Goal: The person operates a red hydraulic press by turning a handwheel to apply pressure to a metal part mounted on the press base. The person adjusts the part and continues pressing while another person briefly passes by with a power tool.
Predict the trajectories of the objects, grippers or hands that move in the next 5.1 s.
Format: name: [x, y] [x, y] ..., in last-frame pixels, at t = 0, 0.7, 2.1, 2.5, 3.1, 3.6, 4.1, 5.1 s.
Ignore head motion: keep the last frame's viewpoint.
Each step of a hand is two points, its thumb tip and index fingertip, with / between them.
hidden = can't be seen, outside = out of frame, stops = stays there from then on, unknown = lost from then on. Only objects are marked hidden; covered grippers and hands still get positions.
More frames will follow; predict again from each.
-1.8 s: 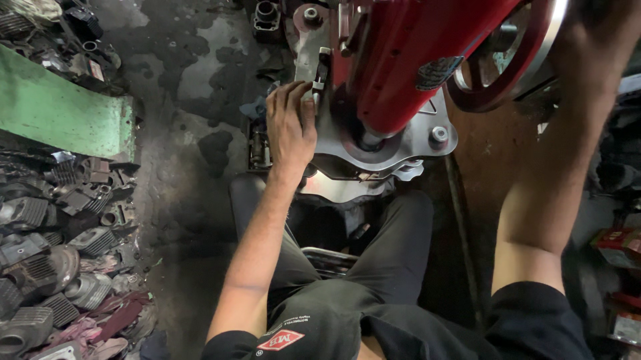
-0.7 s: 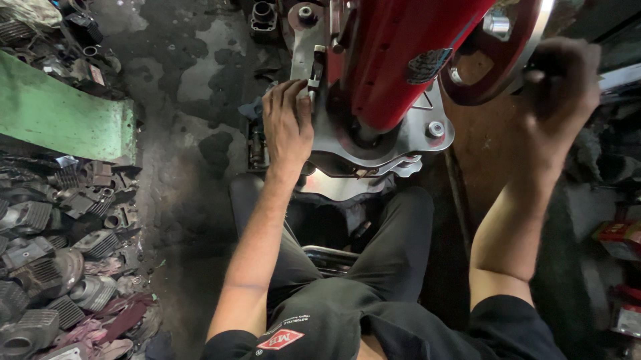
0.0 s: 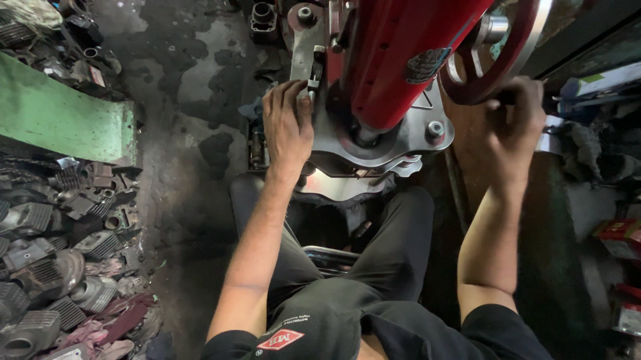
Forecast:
left hand: [303, 94]/[302, 82] [303, 95]/[300, 82] [317, 20]/[312, 1] [322, 61]/[319, 56] [235, 144]/[223, 133] [254, 175]/[232, 164] [253, 176]/[232, 165] [260, 176]/[224, 161]
right hand: [492, 95]/[493, 95] [470, 99]/[469, 86] [457, 90]/[493, 61] [481, 144]/[497, 125] [416, 199]/[428, 187] [404, 191]/[424, 179] [403, 189]/[422, 178] [400, 183]/[420, 174]

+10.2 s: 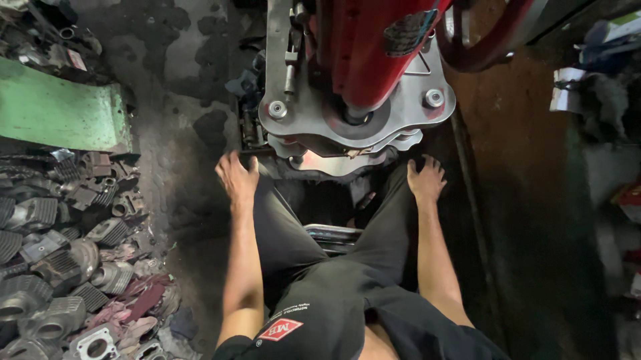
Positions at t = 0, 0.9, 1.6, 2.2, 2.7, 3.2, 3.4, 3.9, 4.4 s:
left hand: [257, 145]/[232, 135] [270, 56]/[265, 40] [261, 58]/[266, 44] [260, 90]/[241, 61] [271, 93]/[252, 66] [276, 95]/[249, 67] [275, 96]/[250, 68] [276, 102]/[254, 93] [274, 103]/[256, 96]
right hand: [405, 151]/[425, 142] [458, 51]/[461, 28] [448, 54]/[450, 48] [456, 55]/[453, 27] [454, 41]/[453, 36] [457, 50]/[455, 41] [460, 54]/[457, 41] [463, 58]/[459, 41] [352, 166]/[358, 155]

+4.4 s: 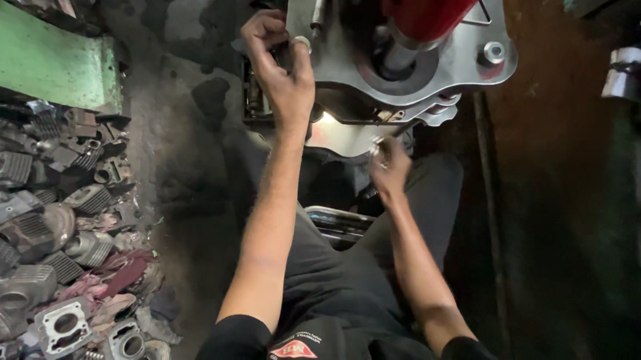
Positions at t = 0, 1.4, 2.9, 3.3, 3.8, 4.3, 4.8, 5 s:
left hand: [298, 42]/[279, 27] [294, 65]/[290, 55] outside outside outside outside outside outside
right hand: [374, 137]/[381, 125] [372, 155]/[364, 150] outside outside [507, 4]/[505, 10] [502, 7]/[504, 5] [499, 6]/[493, 15] [498, 6]/[495, 9]

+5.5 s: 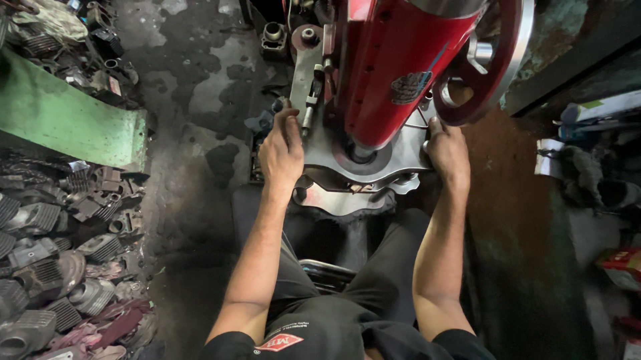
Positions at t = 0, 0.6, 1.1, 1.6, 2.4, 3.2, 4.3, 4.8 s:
left hand: [290, 117]/[294, 111] [291, 119]/[294, 109] [292, 119]/[293, 105] [292, 120]/[293, 104] [289, 120]/[293, 105] [291, 125]/[289, 107] [292, 130]/[285, 104] [291, 132]/[285, 104]

